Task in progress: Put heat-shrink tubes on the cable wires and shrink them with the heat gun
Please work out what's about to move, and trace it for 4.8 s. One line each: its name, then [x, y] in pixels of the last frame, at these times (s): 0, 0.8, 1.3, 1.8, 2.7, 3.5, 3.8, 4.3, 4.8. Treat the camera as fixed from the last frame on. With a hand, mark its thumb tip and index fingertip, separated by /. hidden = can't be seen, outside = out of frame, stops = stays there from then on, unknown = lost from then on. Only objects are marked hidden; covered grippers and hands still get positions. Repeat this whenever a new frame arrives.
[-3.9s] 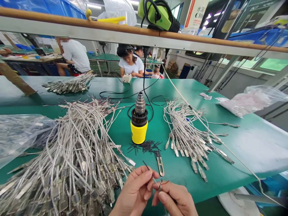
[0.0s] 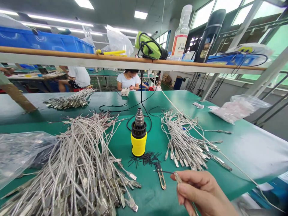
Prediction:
silver braided USB cable: [189, 197] [172, 149] [161, 141] [161, 140] [157, 141] [155, 141] [153, 144] [155, 144] [164, 147]
black heat-shrink tube: [167, 172] [148, 109] [146, 109] [144, 108] [142, 109] [140, 108] [141, 109] [143, 110] [151, 110]
right hand: [174, 185]/[176, 200] [152, 114]/[151, 115] [151, 113]/[149, 116] [148, 113]/[147, 115] [146, 114]/[143, 114] [142, 112]/[140, 114] [146, 112]/[142, 111] [151, 113]/[143, 112] [156, 116]/[154, 116]

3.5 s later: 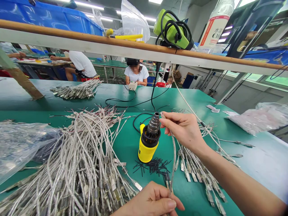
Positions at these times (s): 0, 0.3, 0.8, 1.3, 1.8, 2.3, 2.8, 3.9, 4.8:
silver braided USB cable: [174, 159] [172, 162] [174, 163] [188, 171] [181, 165] [188, 167] [193, 169] outside outside
black heat-shrink tube: [158, 113] [159, 114] [161, 115] [173, 118] [157, 114] [161, 115] [175, 113] [184, 200] outside
left hand: [177, 202]/[184, 212] [175, 195]/[183, 207] [174, 193]/[181, 205] [182, 215]/outside outside outside outside outside/[187, 203] outside
right hand: [161, 119]/[157, 120] [165, 118]/[159, 117] [171, 121]/[161, 118] [180, 127]/[177, 126] [160, 117]/[164, 125] [165, 119]/[170, 127] [180, 119]/[180, 124] outside outside

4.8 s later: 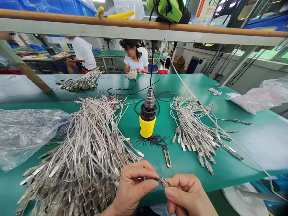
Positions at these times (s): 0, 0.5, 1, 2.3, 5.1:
silver braided USB cable: [166, 185] [165, 187] [163, 192] [160, 186] [88, 146]
black heat-shrink tube: [154, 179] [153, 180] [153, 186] [145, 177] hidden
left hand: [158, 184]/[159, 179] [152, 183]/[154, 180] [149, 186]/[152, 183] [156, 188]/[158, 183] [72, 110]/[71, 116]

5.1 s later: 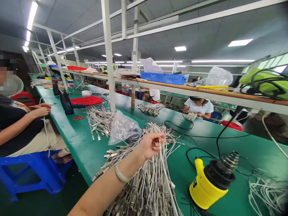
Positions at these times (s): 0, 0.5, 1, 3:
silver braided USB cable: [162, 165] [157, 150] hidden hidden
left hand: [163, 133]/[164, 137] [153, 122]/[152, 124] unknown

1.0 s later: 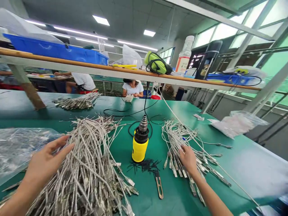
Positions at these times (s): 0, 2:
right hand: [176, 149]/[177, 146] [186, 200]/[185, 192]

